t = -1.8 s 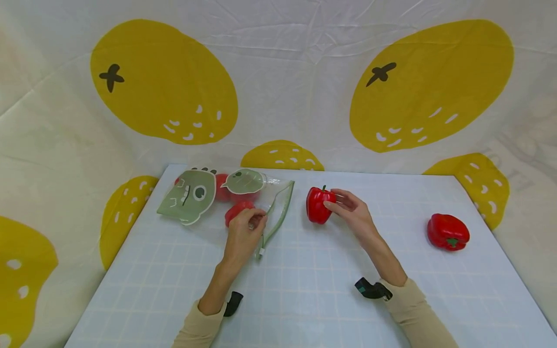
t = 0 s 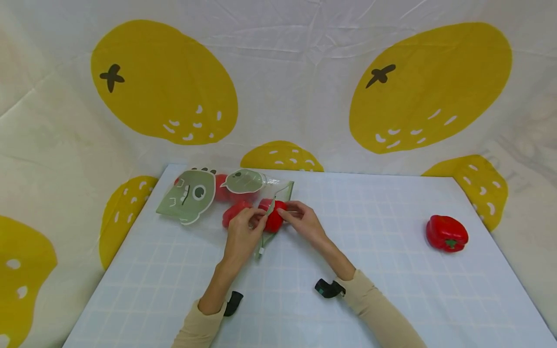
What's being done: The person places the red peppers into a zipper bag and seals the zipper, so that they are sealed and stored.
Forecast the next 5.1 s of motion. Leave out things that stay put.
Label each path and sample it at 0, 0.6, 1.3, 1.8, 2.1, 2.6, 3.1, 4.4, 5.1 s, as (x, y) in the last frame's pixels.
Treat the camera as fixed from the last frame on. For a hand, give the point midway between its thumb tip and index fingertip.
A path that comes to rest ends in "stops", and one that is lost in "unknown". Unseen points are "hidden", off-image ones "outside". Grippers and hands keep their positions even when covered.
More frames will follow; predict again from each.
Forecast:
red bell pepper: (272, 214) (264, 211) (259, 208) (251, 205) (249, 205) (253, 206) (257, 208) stops
right hand: (281, 208) (273, 206) (270, 208) (264, 209) (263, 208) (270, 212) (277, 214) (323, 210) (358, 210)

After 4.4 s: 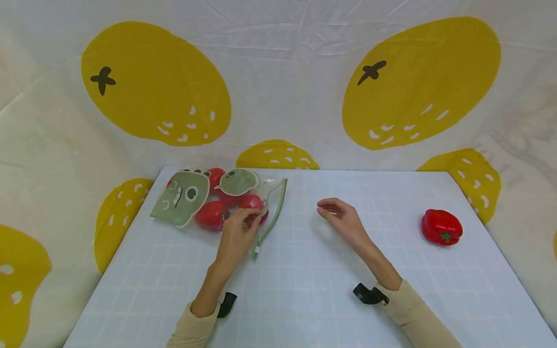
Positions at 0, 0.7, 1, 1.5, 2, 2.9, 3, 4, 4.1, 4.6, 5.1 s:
red bell pepper: (442, 227) (442, 227) (442, 227) (442, 227) (442, 227) (441, 226) (441, 226) (413, 214) (409, 213) (384, 209) (358, 209)
right hand: (318, 208) (353, 207) (368, 207) (399, 204) (434, 201) (451, 223) (451, 224) (427, 208) (423, 207) (398, 203) (370, 203)

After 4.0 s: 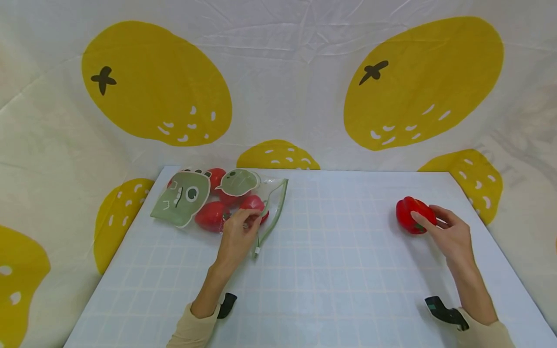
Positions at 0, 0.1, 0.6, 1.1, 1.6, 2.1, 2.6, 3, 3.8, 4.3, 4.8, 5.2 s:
red bell pepper: (415, 215) (411, 214) (386, 209) (360, 210) (338, 207) (315, 206) (296, 206) (286, 206) (273, 208) (272, 207) (266, 205) (259, 203)
right hand: (428, 209) (425, 208) (399, 204) (371, 203) (349, 201) (324, 200) (303, 200) (291, 201) (277, 201) (278, 204) (272, 201) (269, 203)

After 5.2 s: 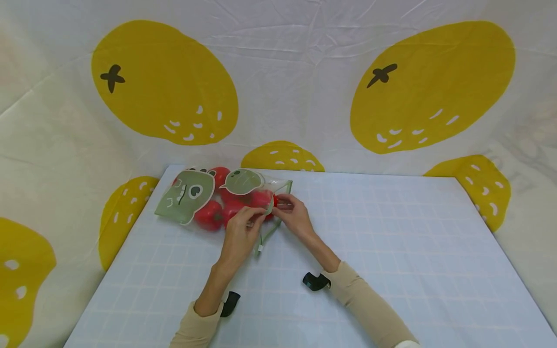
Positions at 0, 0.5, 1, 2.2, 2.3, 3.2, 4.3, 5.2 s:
red bell pepper: (264, 204) (257, 200) (250, 195) stops
left hand: (264, 217) (266, 216) (265, 217) (269, 222) (268, 223) (250, 249) (255, 260) (258, 263)
right hand: (273, 204) (270, 204) (262, 204) (285, 212) (286, 212) (283, 235) (263, 257) (259, 260)

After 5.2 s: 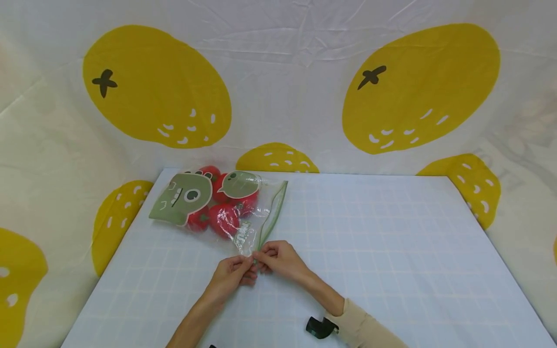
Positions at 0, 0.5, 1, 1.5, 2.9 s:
right hand: (253, 262) (257, 250) (261, 237) (266, 223) (274, 198)

